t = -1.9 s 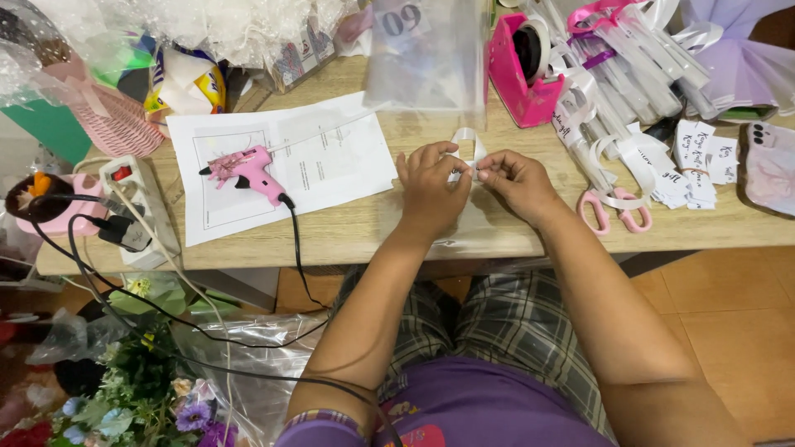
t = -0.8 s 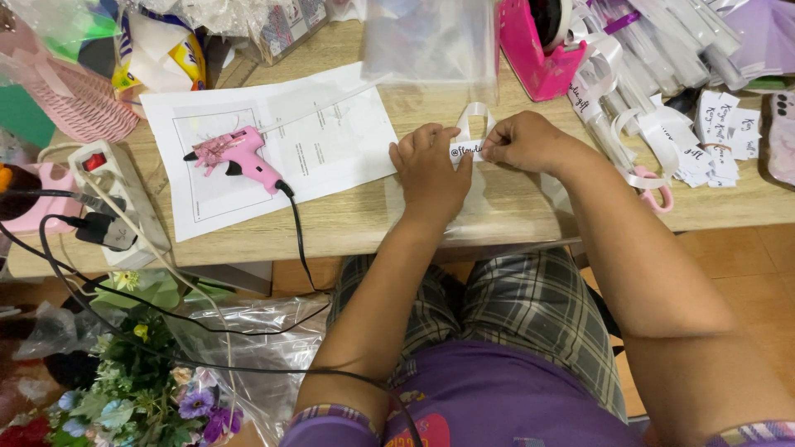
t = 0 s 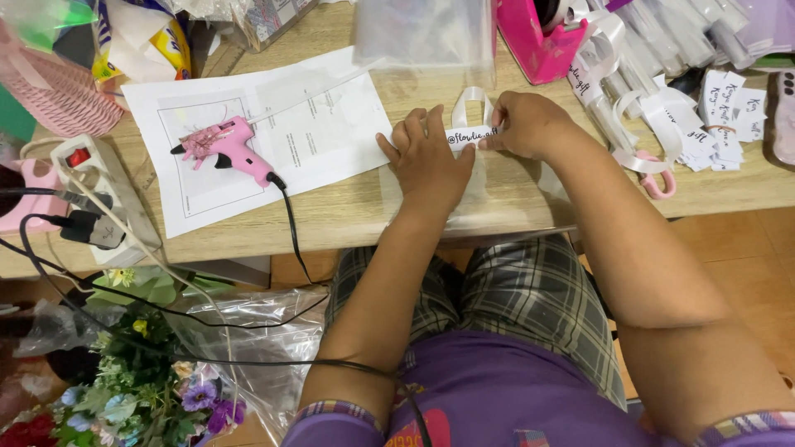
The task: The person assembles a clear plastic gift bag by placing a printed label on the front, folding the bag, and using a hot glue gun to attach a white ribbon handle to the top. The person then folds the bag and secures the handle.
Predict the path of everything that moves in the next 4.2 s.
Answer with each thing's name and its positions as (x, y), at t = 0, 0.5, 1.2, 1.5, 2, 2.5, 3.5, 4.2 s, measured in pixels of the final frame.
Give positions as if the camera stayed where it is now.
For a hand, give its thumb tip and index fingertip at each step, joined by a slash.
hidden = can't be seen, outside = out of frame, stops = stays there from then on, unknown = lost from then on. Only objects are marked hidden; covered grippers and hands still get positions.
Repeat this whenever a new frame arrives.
white printed label with ribbon loop: (472, 135) (477, 135) (481, 136) (485, 145) (486, 154) (483, 162) (484, 147) (483, 148)
left hand: (469, 148)/(439, 114) (468, 148)/(452, 130) (467, 147)/(463, 142) (473, 161)/(465, 157) (469, 161)/(460, 141) (475, 170)/(464, 156) (467, 144)/(466, 148) (464, 149)/(463, 152)
right hand: (488, 146)/(497, 131) (507, 138)/(498, 116) (499, 143)/(498, 128) (499, 152)/(502, 145) (501, 161)/(504, 157) (508, 159)/(509, 154) (494, 138)/(509, 79) (569, 12)/(573, 35)

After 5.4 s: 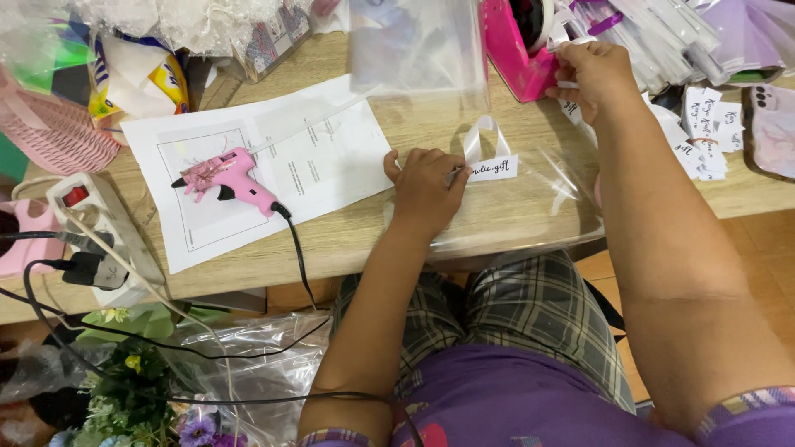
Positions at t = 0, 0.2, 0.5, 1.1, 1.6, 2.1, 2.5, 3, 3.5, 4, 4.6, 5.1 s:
strip of clear tape: hidden hidden hidden (555, 51) (557, 53) (558, 52) (539, 81) (495, 175) (488, 171) (489, 171) hidden hidden
left hand: (466, 171)/(465, 172) (465, 171)/(463, 173) (466, 171)/(464, 173) (466, 171)/(465, 175) (467, 173)/(465, 175) (468, 172)/(466, 177) (467, 172)/(466, 176) (467, 173)/(462, 168) (468, 175)/(464, 170) (474, 175)/(466, 165) (467, 172)/(461, 166) (465, 175)/(475, 155)
right hand: (559, 48)/(562, 56) (558, 48)/(559, 58) (558, 55)/(561, 66) (560, 60)/(555, 66) (560, 63)/(554, 68) (563, 64)/(557, 68) (537, 79)/(534, 84) (497, 182)/(516, 126) (493, 172)/(507, 147) (498, 177)/(516, 146) (508, 164)/(518, 142) (505, 179)/(523, 145)

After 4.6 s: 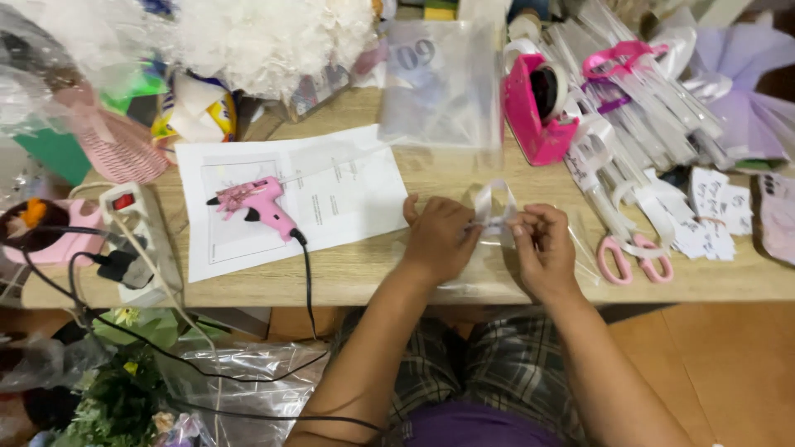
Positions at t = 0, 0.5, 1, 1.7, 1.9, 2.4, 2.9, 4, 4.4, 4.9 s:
clear plastic gift bag: (494, 258) (498, 261) (497, 267) (498, 277) (497, 271) (498, 265) (494, 265) (498, 274) stops
left hand: (479, 230)/(474, 223) (476, 232)/(487, 215) (482, 236)/(492, 235) (491, 247)/(489, 240) (490, 247)/(488, 240) (486, 238)/(485, 235) (488, 234)/(489, 232) (492, 238)/(479, 219) (492, 238)/(481, 228) (500, 245)/(483, 229)
right hand: (517, 227)/(528, 208) (514, 241)/(534, 212) (507, 248)/(528, 213) (503, 245)/(522, 211) (503, 245)/(521, 212) (514, 239)/(532, 215) (499, 239)/(510, 218) (507, 234)/(511, 230) (503, 228)/(509, 225) (502, 223)/(508, 221)

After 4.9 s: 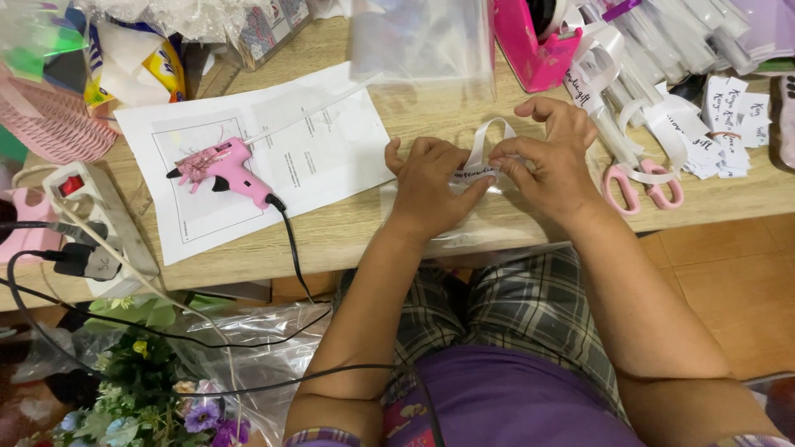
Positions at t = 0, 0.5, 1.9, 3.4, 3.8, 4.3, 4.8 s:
white printed label with ribbon loop: (476, 173) (479, 170) (486, 169) (490, 160) (483, 165) stops
left hand: (491, 180)/(471, 165) (487, 172)/(471, 171) (484, 171)/(473, 171) (476, 162)/(464, 131) (461, 174)/(463, 166) (488, 200)/(464, 171) (492, 204)/(462, 172)
right hand: (491, 155)/(498, 152) (491, 156)/(499, 154) (498, 163)/(495, 166) (510, 188)/(514, 164) (492, 208)/(502, 170) (488, 212)/(500, 168) (487, 214)/(503, 168)

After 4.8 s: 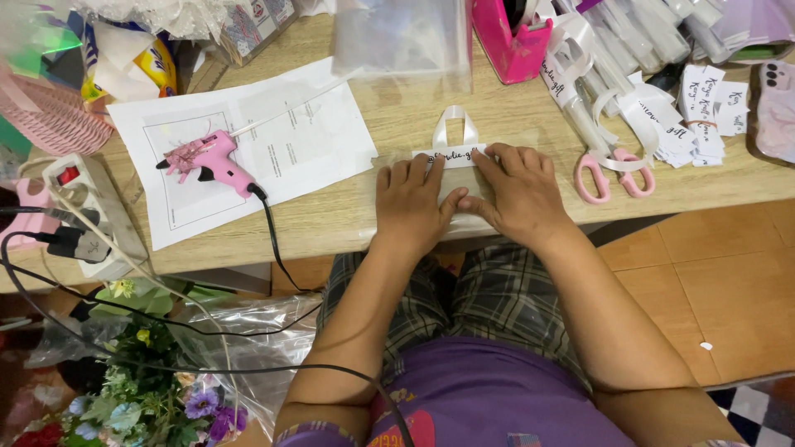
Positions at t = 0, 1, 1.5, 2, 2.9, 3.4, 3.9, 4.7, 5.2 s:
clear plastic gift bag: (457, 192) (456, 189) (460, 188) (469, 191) (478, 198) (497, 208) (497, 222) (518, 240) (545, 302)
white printed label with ribbon loop: (452, 155) (450, 156) (451, 155) (452, 152) (443, 168) (477, 187) (490, 205) (506, 247) (561, 221)
left hand: (463, 192)/(437, 162) (462, 190)/(439, 157) (462, 190)/(439, 156) (459, 187)/(442, 145) (454, 202)/(431, 168) (419, 201)/(390, 170) (429, 217)/(432, 214) (509, 278)/(510, 239) (446, 275)/(482, 242)
right hand: (457, 201)/(476, 158) (455, 206)/(471, 157) (456, 212)/(469, 155) (526, 166)/(570, 126) (568, 178)/(598, 137) (629, 174)/(666, 137) (596, 217)/(634, 208) (517, 307)/(492, 235) (570, 252)/(574, 209)

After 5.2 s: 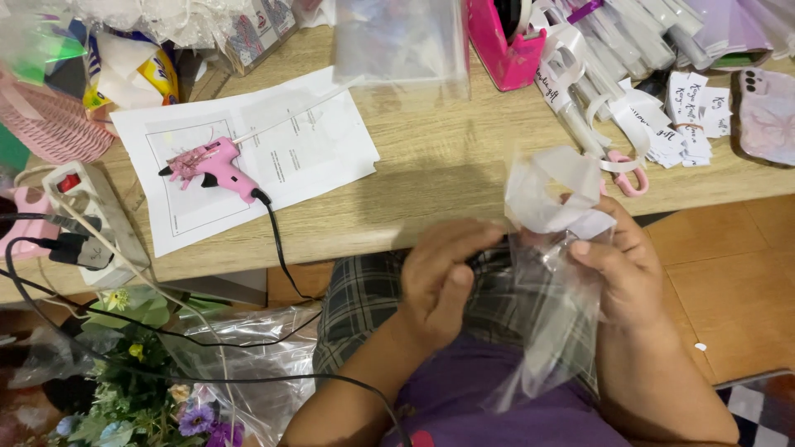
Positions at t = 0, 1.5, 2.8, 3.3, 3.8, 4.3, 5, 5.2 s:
clear plastic gift bag: (553, 298) (503, 211) (479, 197) (471, 200) (445, 207) (458, 206) stops
white printed label with ribbon loop: (565, 219) (532, 157) (486, 143) (481, 153) (467, 167) stops
left hand: (463, 269)/(495, 237) (393, 199)/(390, 205) (364, 191)/(373, 198) (364, 193)/(369, 196) (374, 197)/(364, 195) (459, 195)/(440, 171) (473, 201)/(443, 169) (471, 199)/(443, 170)
right hand: (576, 249)/(577, 207) (632, 187)/(669, 139) (590, 179)/(627, 139) (582, 178)/(612, 146) (479, 212)/(493, 172) (455, 217)/(474, 175) (454, 226)/(474, 171) (457, 237)/(474, 169)

